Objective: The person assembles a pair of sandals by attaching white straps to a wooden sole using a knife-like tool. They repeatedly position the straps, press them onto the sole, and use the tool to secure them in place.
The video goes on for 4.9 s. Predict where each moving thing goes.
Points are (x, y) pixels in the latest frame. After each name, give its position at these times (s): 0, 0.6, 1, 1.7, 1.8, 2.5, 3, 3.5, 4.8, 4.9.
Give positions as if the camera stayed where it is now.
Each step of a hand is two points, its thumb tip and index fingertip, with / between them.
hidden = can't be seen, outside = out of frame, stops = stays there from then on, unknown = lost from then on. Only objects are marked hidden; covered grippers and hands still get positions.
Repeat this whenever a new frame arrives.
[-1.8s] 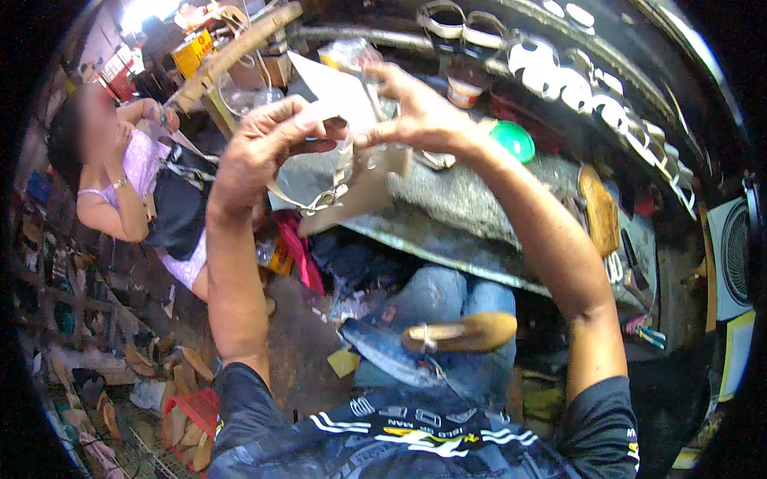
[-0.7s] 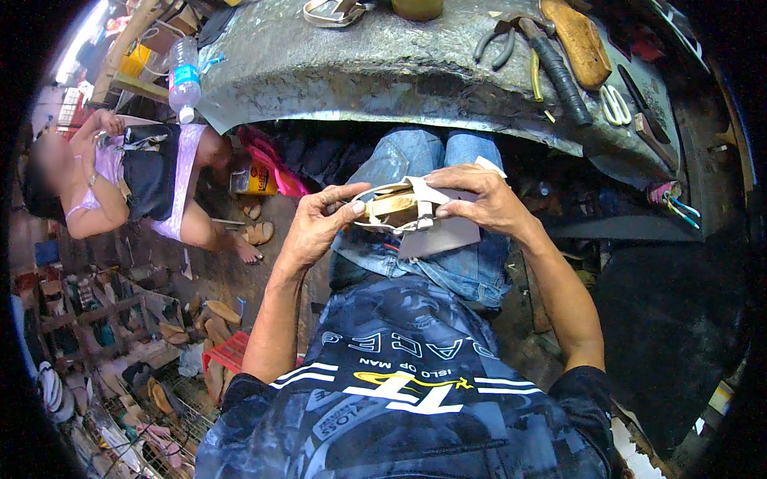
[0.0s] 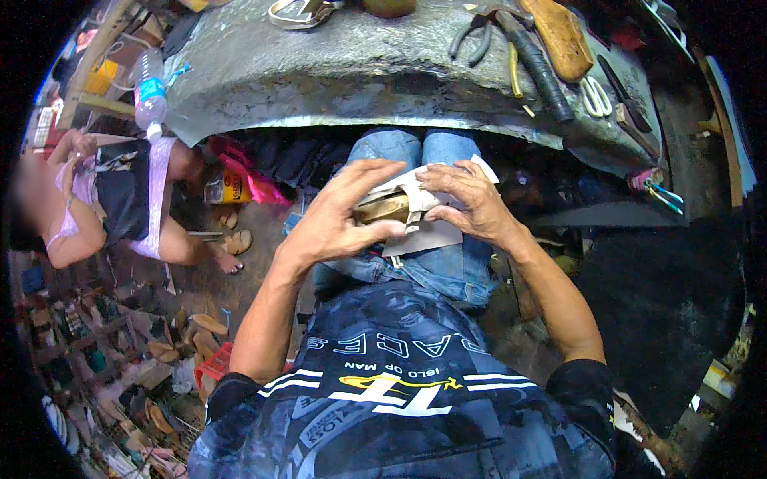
white cut-out sandal upper with buckle strap: (416, 206) (440, 206) (437, 199) (410, 186) (410, 188) (410, 179) (401, 188) (385, 185) (346, 183) (349, 177)
wooden shoe last with insole tied on: (395, 206) (424, 207) (417, 207) (406, 207) (405, 208) (409, 202) (405, 231) (389, 233) (364, 204) (372, 203)
left hand: (394, 224)/(398, 174) (412, 227)/(417, 190) (414, 235)/(398, 171) (393, 183)/(377, 129) (399, 165)/(392, 126) (398, 145)/(399, 116) (392, 137)/(382, 141) (354, 134)/(350, 138) (303, 159)/(304, 166) (307, 158)/(306, 166)
right hand: (432, 220)/(426, 189) (484, 177)/(484, 183) (486, 172)/(491, 177) (413, 116)/(410, 112) (405, 123)/(406, 119) (427, 132)/(434, 130) (416, 132)/(424, 134) (380, 129)/(388, 129) (406, 218)/(401, 195) (417, 228)/(413, 196)

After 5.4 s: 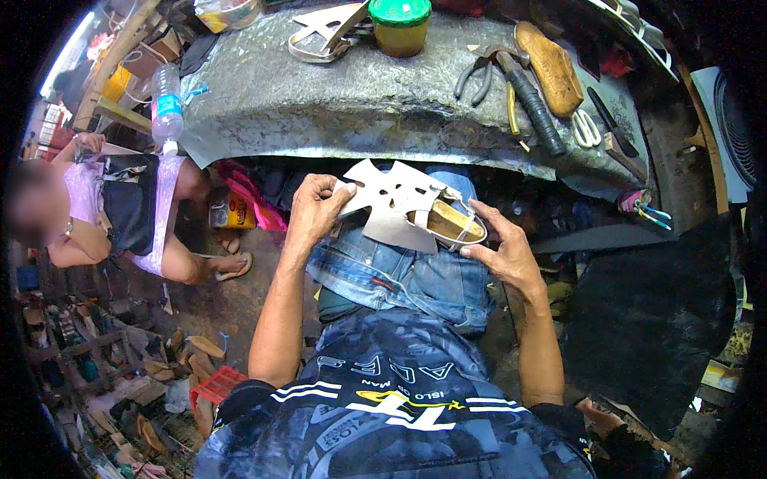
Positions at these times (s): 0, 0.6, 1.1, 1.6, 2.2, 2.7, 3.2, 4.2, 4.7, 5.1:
white cut-out sandal upper with buckle strap: (395, 201) (443, 176) (453, 114) (444, 119) (430, 122) (351, 143) (322, 169) (312, 186) (311, 184) (327, 182)
left hand: (351, 189)/(338, 193) (363, 127)/(374, 131) (326, 82)/(380, 102) (317, 84)/(371, 102) (306, 93)/(357, 106) (274, 145)/(335, 122) (274, 174)/(296, 150) (245, 185)/(259, 167) (246, 190)/(263, 167) (267, 184)/(281, 167)
right hand: (465, 251)/(472, 205) (539, 188)/(533, 198) (569, 109)/(555, 132) (560, 111)/(540, 134) (549, 110)/(529, 131) (385, 250)/(395, 231) (363, 276)/(355, 256) (381, 186)/(370, 172) (386, 184)/(374, 172) (360, 196)/(351, 181)

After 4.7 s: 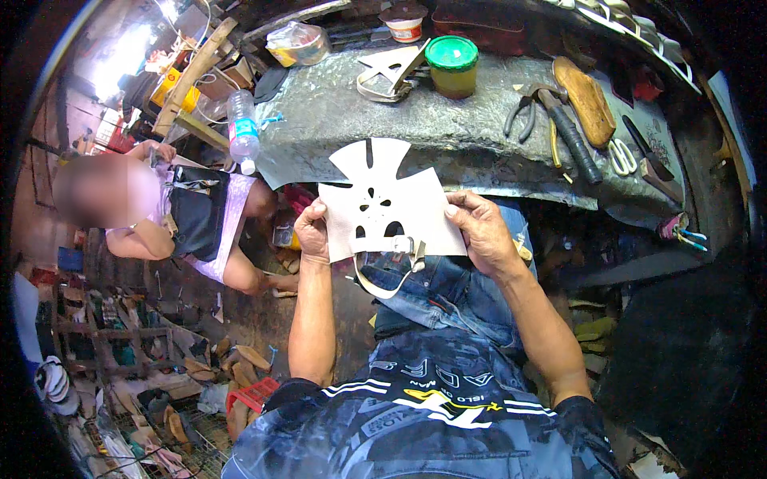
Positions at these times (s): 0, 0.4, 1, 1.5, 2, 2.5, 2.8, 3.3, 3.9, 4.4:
white cut-out sandal upper with buckle strap: (380, 210) (394, 207) (346, 231) (336, 225) (335, 223) (331, 214) (320, 195) (261, 91) (330, 102) (212, 57)
left hand: (320, 211)/(336, 192) (339, 207)/(351, 194) (287, 234)/(344, 204) (265, 231)/(333, 194) (260, 234)/(328, 193) (261, 232)/(326, 188) (249, 213)/(317, 170) (212, 99)/(246, 75) (345, 98)/(316, 74) (214, 460)/(223, 439)
right hand: (446, 212)/(436, 201) (423, 221)/(416, 208) (411, 365)/(384, 330) (461, 385)/(422, 348) unknown

